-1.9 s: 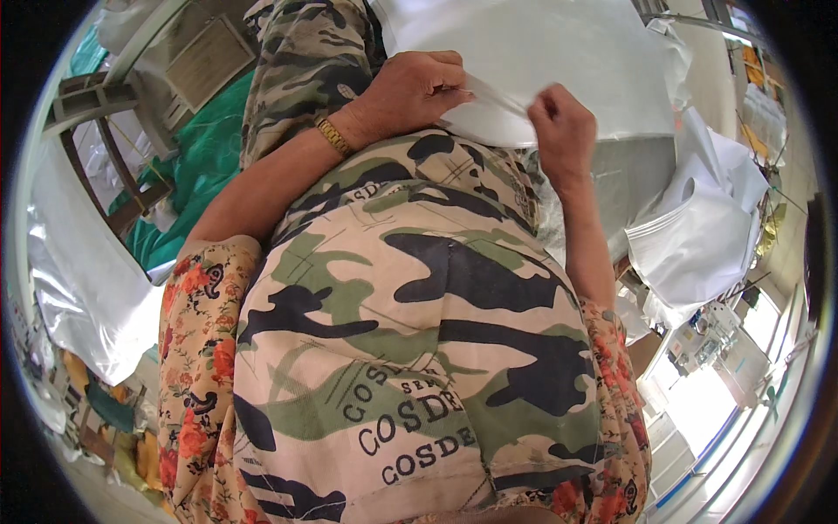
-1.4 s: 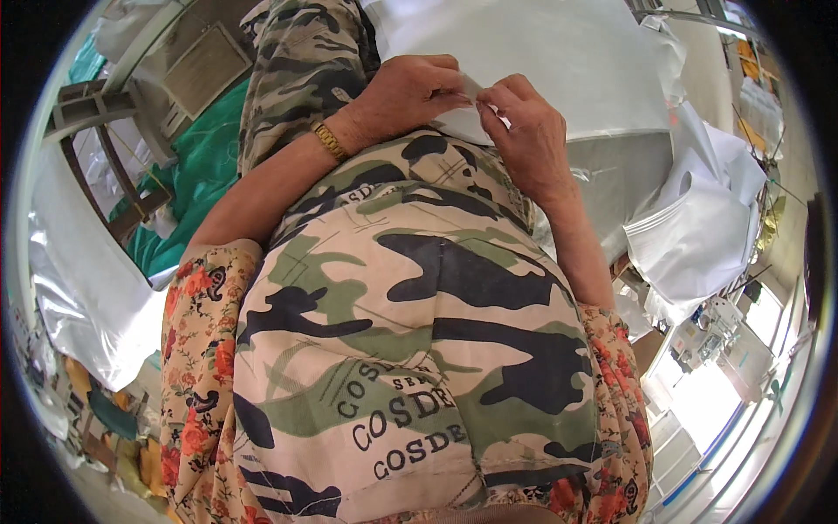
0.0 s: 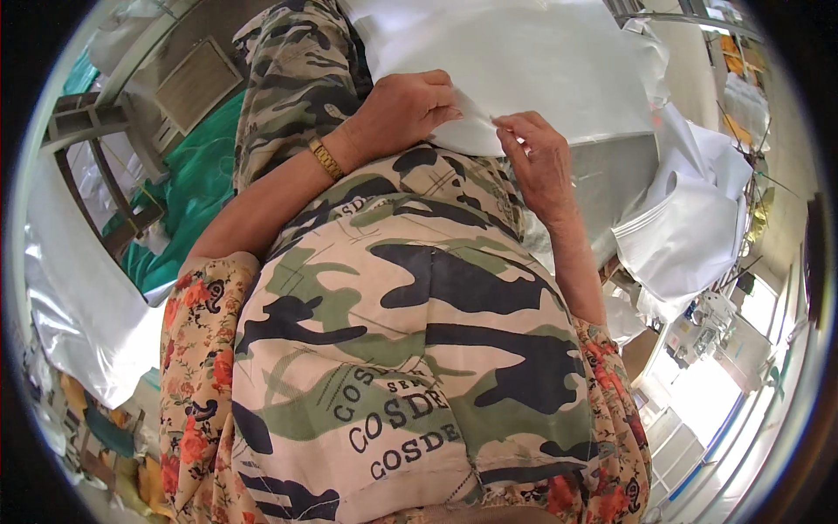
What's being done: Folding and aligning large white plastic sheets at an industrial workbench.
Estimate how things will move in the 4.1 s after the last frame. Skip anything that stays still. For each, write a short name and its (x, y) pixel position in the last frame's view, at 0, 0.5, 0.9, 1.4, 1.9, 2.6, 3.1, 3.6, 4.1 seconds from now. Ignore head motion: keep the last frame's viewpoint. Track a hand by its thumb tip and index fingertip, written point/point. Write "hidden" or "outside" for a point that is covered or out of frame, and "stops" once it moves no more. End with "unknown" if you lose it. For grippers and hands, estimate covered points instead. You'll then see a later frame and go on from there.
right hand: (500, 132)/(498, 126) (489, 126)/(492, 122) (486, 122)/(488, 121) (474, 105)/(478, 101) (468, 101)/(471, 98) (474, 107)/(477, 109) (476, 120)/(481, 120) (485, 132)/(486, 130) (479, 124)/(482, 123)

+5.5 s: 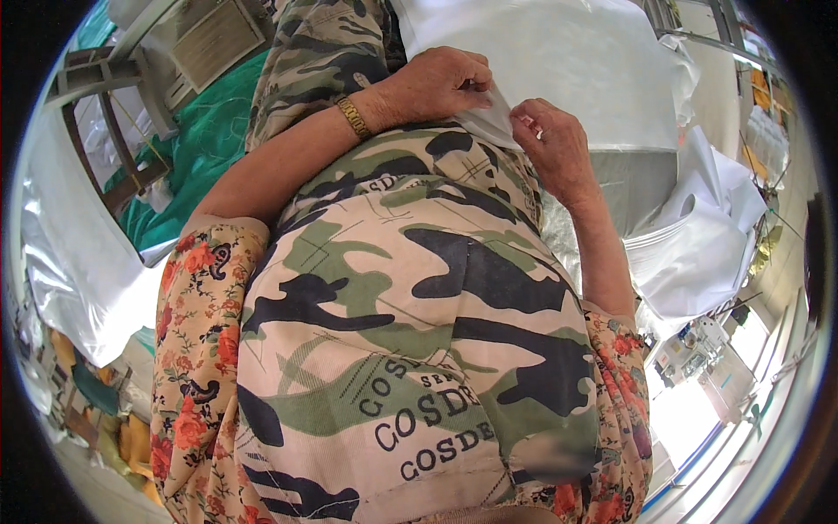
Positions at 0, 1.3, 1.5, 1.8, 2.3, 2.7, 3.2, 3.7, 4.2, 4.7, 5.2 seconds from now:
left hand: (486, 106)/(477, 94) (482, 101)/(479, 90) (482, 103)/(482, 92) (484, 101)/(482, 91) (486, 104)/(482, 92) (486, 105)/(483, 91) (488, 105)/(481, 93) (490, 109)/(487, 99) (497, 118)/(499, 113) (504, 95)/(488, 85) (497, 94)/(485, 82)
right hand: (517, 122)/(518, 121) (514, 114)/(509, 111) (521, 120)/(514, 117) (526, 122)/(521, 115) (523, 121)/(521, 117) (521, 121)/(522, 116) (515, 115)/(519, 111) (511, 116)/(520, 115) (515, 115)/(520, 124) (555, 134)/(555, 129) (518, 118)/(529, 117)

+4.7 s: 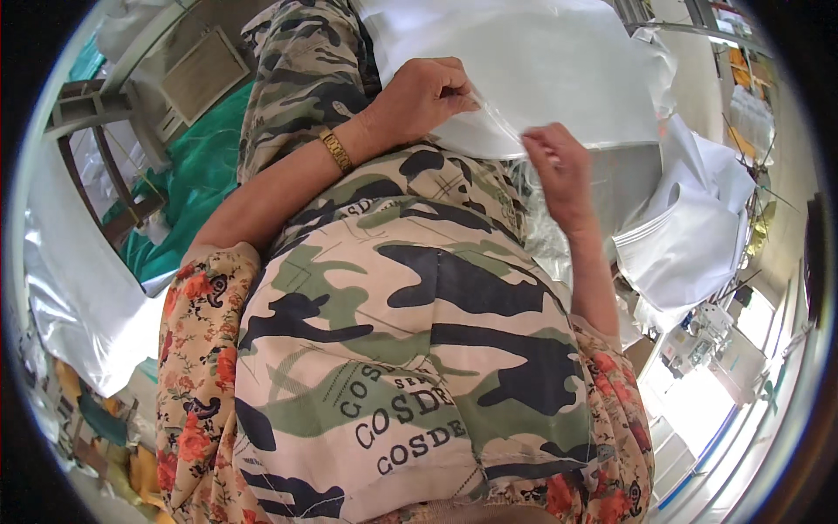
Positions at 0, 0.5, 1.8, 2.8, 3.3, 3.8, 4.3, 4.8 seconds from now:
stack of large white plastic sheets: (524, 65) (525, 65) (527, 63) (518, 68) (527, 74) (529, 76) (525, 76) (535, 81)
bunch of thin plastic trim strips: hidden hidden hidden hidden (525, 165) (535, 163) (550, 158) (521, 165)
left hand: (474, 109)/(458, 101) (468, 108)/(456, 98) (455, 109)/(449, 96) (474, 127)/(474, 122) (472, 109)/(460, 103) (460, 98)/(445, 93) (452, 93)/(439, 89) (440, 93)/(427, 90)
right hand: (528, 140)/(529, 135) (492, 129)/(503, 126) (466, 110)/(467, 105) (487, 126)/(490, 135) (541, 149)/(542, 154) (551, 165)/(554, 169) (578, 164)/(579, 168) (532, 145)/(536, 155)

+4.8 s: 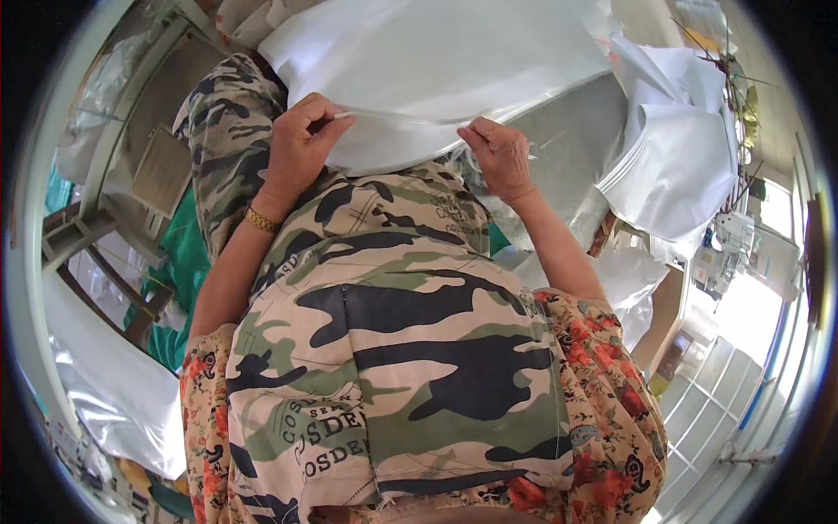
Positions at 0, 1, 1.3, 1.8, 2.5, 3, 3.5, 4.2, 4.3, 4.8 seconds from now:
stack of large white plastic sheets: (439, 68) (442, 65) (452, 53) (466, 51) (476, 34) (470, 33) (472, 31) (479, 32) stops
bunch of thin plastic trim strips: (463, 155) (460, 145) (453, 143) (475, 170) (429, 120) (425, 130) (599, 137) (575, 124) (554, 115) (566, 133)
left hand: (348, 122)/(336, 124) (385, 169)/(365, 143) (407, 167)/(388, 145) (377, 139)/(377, 137) (305, 127)/(308, 124) (311, 132)/(311, 133) (294, 123)/(291, 122) (282, 125)/(278, 124) (285, 126)/(282, 125) (291, 127)/(288, 126)
right hand: (466, 131)/(476, 138) (440, 146)/(443, 151) (446, 145)/(448, 146) (469, 133)/(467, 157) (431, 123)/(429, 145) (429, 100)/(429, 128) (627, 155)/(626, 159) (604, 110)/(592, 103) (581, 97)/(569, 96) (588, 104)/(579, 107)

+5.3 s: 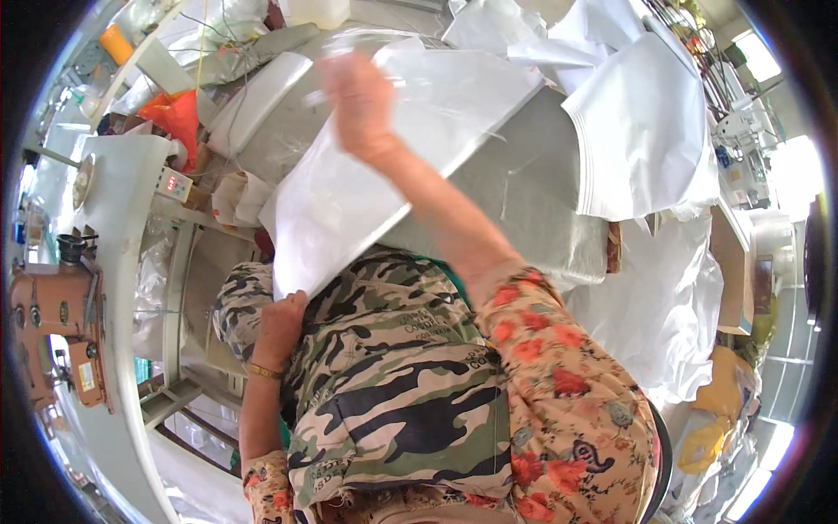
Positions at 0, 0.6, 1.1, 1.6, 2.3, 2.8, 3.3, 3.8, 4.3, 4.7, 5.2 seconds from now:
stack of large white plastic sheets: (373, 177) (353, 163) (350, 155) (313, 120) hidden hidden (362, 134) (432, 172) (443, 180) (395, 207) (416, 202)
left hand: (296, 306)/(297, 305) (309, 306)/(310, 304) (278, 287)/(278, 284) (220, 249)/(217, 251) unknown
right hand: (325, 87)/(323, 82) (370, 194)/(359, 167) (459, 153)/(442, 137) (433, 57)/(439, 50) unknown

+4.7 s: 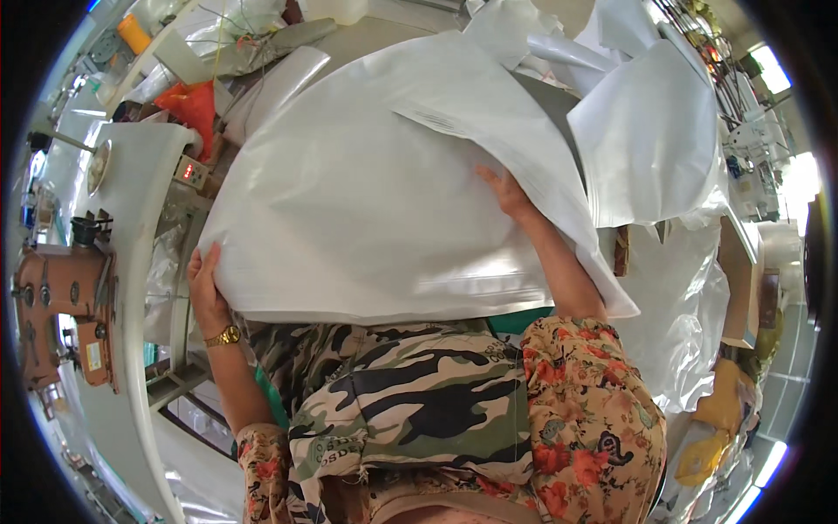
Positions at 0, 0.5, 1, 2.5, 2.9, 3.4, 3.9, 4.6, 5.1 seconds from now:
stack of large white plastic sheets: (399, 196) (419, 194) (413, 198) (397, 205) (392, 198) (403, 196) (414, 221) (417, 211) (389, 229)
left hand: (221, 246)/(219, 239) (256, 294)/(255, 287) (217, 306)/(217, 302) (245, 305)/(251, 300) (260, 309)/(262, 298) (258, 313)/(258, 301) (289, 313)/(293, 305) (322, 297)/(329, 292) (333, 302)/(340, 300)
right hand: (485, 172)/(494, 148) (526, 83)/(526, 103) (507, 93)/(503, 101) (554, 133)/(570, 113) (545, 140)/(542, 114) (568, 153)/(577, 146) (582, 150)/(586, 149) (564, 127)/(573, 136) (439, 200)/(428, 167)

